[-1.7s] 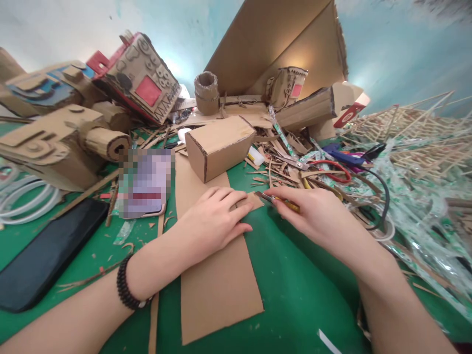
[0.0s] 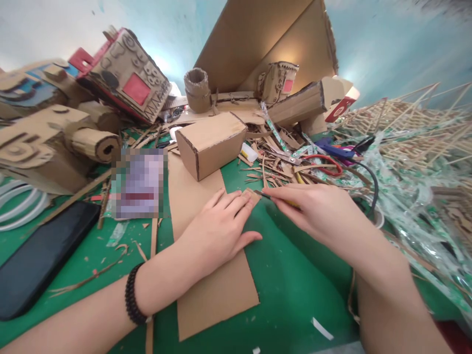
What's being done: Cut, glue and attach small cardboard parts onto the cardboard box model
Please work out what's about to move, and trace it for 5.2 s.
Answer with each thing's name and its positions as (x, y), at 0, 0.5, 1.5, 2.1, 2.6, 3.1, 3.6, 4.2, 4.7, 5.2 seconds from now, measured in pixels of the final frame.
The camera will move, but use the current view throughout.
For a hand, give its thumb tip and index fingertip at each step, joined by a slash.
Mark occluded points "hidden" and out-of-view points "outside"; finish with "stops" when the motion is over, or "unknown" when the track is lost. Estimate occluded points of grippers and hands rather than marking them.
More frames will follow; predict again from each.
yellow utility knife: (289, 203) (275, 202) (279, 206) (279, 206) (294, 218) (283, 209) stops
small cardboard rectangle: (251, 199) (250, 199) (250, 199) (250, 199) (251, 194) (246, 185) (245, 200) (242, 202) (246, 205) (247, 208)
left hand: (261, 235)/(257, 202) (260, 233)/(258, 203) (257, 232)/(255, 203) (254, 225)/(256, 204) (241, 206)/(259, 190) (253, 197)/(245, 168) (258, 198)/(254, 194) (253, 192)/(249, 197) (254, 196)/(253, 195) (254, 198)/(255, 200)
right hand: (279, 199)/(265, 194) (277, 202)/(262, 195) (281, 208)/(266, 203) (280, 202)/(271, 202) (276, 189)/(267, 177) (265, 188)/(263, 194) (263, 200)/(265, 206) (258, 195)/(257, 201) (258, 203)/(259, 202) (257, 207)/(256, 207)

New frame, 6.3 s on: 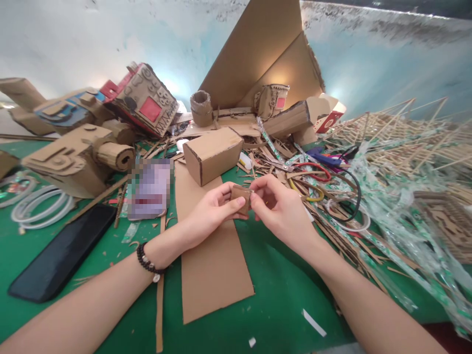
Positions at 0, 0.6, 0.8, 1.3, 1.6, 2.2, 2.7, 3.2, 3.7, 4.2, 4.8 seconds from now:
small cardboard rectangle: (240, 200) (237, 189) (236, 192) (241, 199) (239, 203) (238, 202) (245, 198) (241, 205) (243, 207) (246, 198) (243, 197)
left hand: (249, 199)/(250, 197) (248, 198)/(243, 189) (248, 200)/(236, 191) (243, 190)/(239, 196) (245, 190)/(237, 198) (246, 190)/(237, 199) (241, 186)/(239, 193) (248, 193)/(237, 200) (248, 197)/(238, 203) (244, 191)/(241, 193) (240, 188)/(237, 190)
right hand: (252, 198)/(252, 196) (248, 197)/(243, 187) (244, 199)/(241, 192) (248, 198)/(249, 196) (247, 200)/(249, 204) (244, 199)/(243, 203) (247, 195)/(247, 198) (245, 199)/(243, 203) (248, 201)/(241, 209) (248, 196)/(247, 197) (246, 199)/(246, 199)

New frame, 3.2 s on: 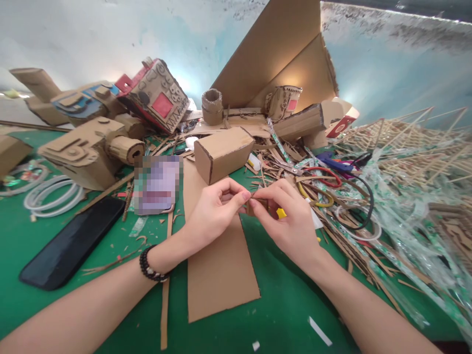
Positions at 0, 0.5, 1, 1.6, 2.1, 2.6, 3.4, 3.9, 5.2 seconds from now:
small cardboard rectangle: (251, 206) (254, 207) (257, 199) (253, 198) (261, 191) (263, 201) (267, 203) (266, 206) (258, 189)
left hand: (261, 194)/(247, 200) (260, 198)/(248, 203) (256, 191)/(252, 193) (252, 188)/(247, 190) (254, 188)/(246, 196) (253, 192)/(246, 203) (253, 194)/(249, 203) (252, 192)/(248, 202) (252, 191)/(246, 193)
right hand: (255, 200)/(253, 204) (258, 202)/(252, 210) (258, 197)/(258, 198) (256, 200)/(256, 200) (264, 189)/(270, 183) (258, 202)/(260, 196) (253, 202)/(253, 201) (255, 203)/(252, 205) (258, 195)/(264, 185)

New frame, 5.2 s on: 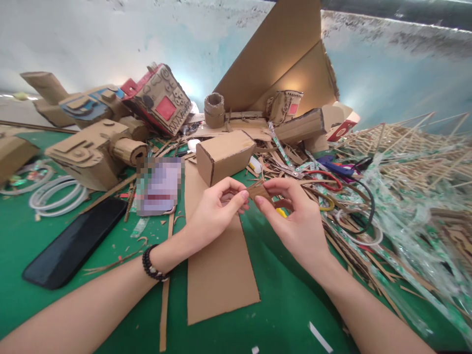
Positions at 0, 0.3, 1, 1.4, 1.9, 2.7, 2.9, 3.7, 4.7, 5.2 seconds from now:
small cardboard rectangle: (259, 192) (259, 195) (260, 202) (258, 208) (262, 202) (254, 207) (253, 210) (264, 203) (260, 209) (258, 210)
left hand: (253, 193)/(247, 196) (255, 194)/(247, 198) (254, 196)/(250, 201) (259, 198)/(252, 204) (257, 198)/(252, 198) (252, 191)/(245, 201) (255, 193)/(248, 201) stops
right hand: (259, 198)/(265, 188) (259, 201)/(266, 197) (257, 203)/(254, 200) (259, 204)/(253, 206) (259, 197)/(267, 186) (267, 202)/(250, 194) (264, 202)/(249, 195) (264, 202)/(256, 199) (266, 205)/(250, 201) (266, 205)/(252, 203)

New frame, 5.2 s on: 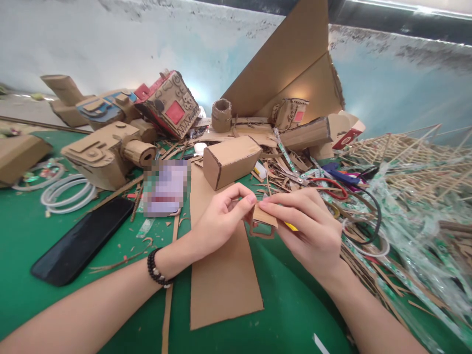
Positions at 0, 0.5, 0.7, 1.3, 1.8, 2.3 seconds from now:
small cardboard rectangle: (265, 215) (270, 209) (271, 209) (271, 209) (308, 193) hidden
thin cardboard frame: (262, 228) (262, 226) (262, 226) (260, 228) (260, 215) (250, 202)
left hand: (263, 195)/(255, 208) (264, 197)/(256, 208) (265, 197)/(256, 208) (266, 198)/(256, 211) (258, 190)/(249, 202) (243, 181)/(239, 193)
right hand: (273, 210)/(260, 208) (272, 210)/(259, 204) (271, 209)/(260, 206) (273, 208)/(260, 206) (293, 201)/(289, 191) (278, 193)/(269, 180)

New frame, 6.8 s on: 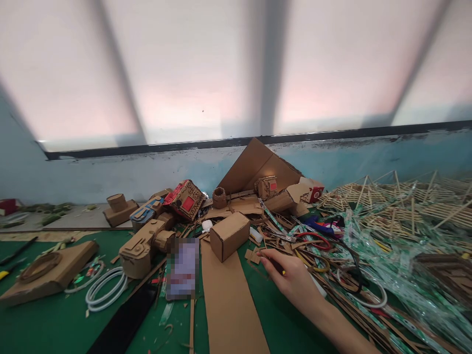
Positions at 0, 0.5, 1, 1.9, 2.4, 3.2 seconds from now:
thin cardboard frame: (261, 252) (261, 252) (261, 254) (265, 260) (241, 245) (242, 245)
plain cardboard box model: (230, 236) (230, 236) (230, 236) (233, 236) (241, 245) (243, 242)
right hand: (264, 259)/(256, 259) (263, 259)/(256, 259) (265, 257)/(257, 257) (257, 247)/(259, 251) (245, 241)/(246, 236) (246, 252)/(241, 240)

